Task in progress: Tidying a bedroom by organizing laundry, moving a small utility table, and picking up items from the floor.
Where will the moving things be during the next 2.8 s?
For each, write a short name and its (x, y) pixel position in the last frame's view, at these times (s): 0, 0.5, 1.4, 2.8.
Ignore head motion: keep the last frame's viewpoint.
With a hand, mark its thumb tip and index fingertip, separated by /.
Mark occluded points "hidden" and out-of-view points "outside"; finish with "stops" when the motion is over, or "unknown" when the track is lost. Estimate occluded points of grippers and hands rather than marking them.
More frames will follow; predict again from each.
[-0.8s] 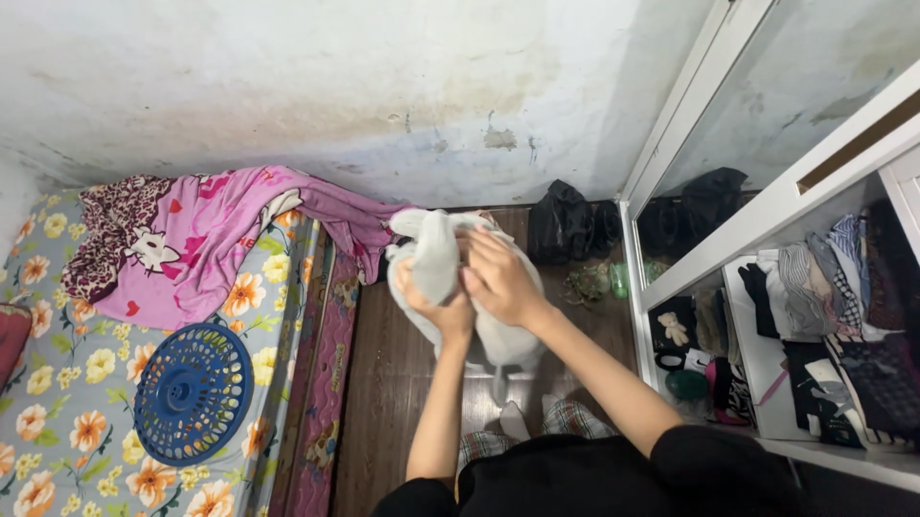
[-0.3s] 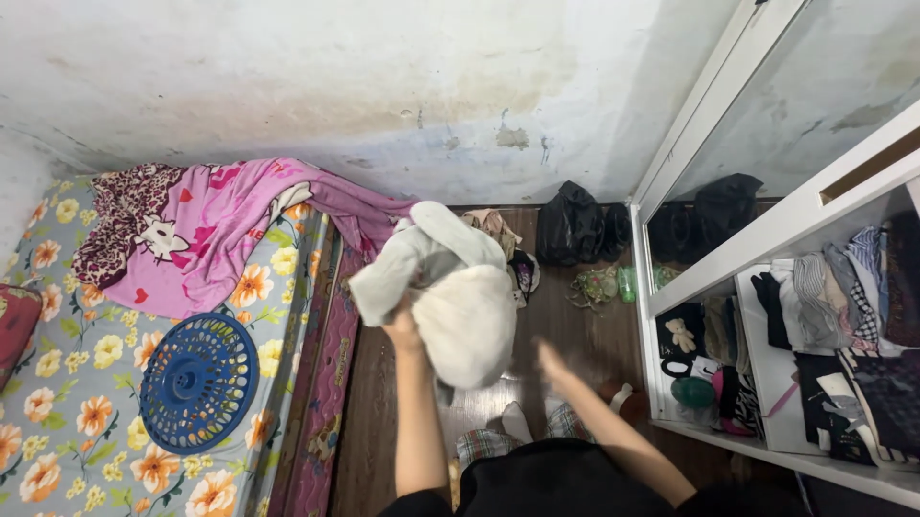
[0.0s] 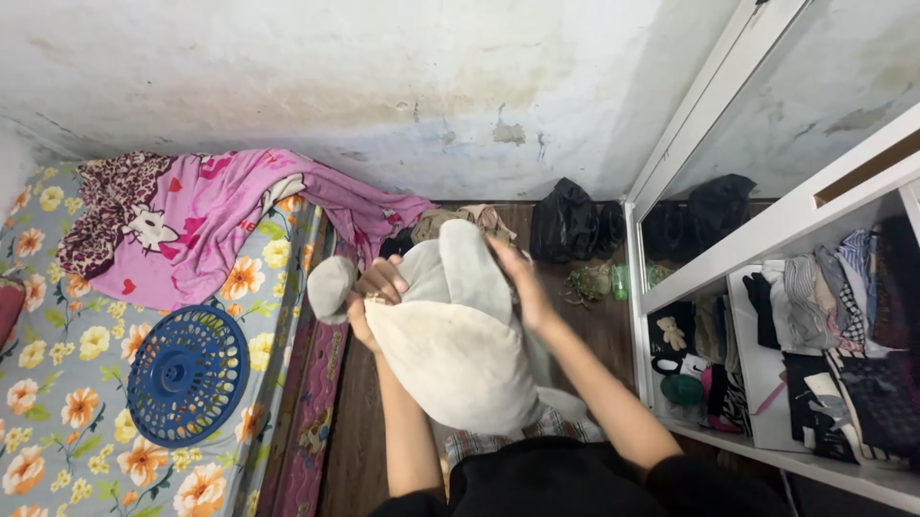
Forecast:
gray and cream plush toy: (450, 327) (426, 329) (381, 364) (153, 446)
left hand: (351, 297)/(385, 308) (321, 307)/(366, 319) (254, 451)/(286, 417) outside
right hand: (511, 251)/(486, 234) (565, 422)/(558, 412) (487, 290)/(464, 308) (89, 350)/(76, 334)

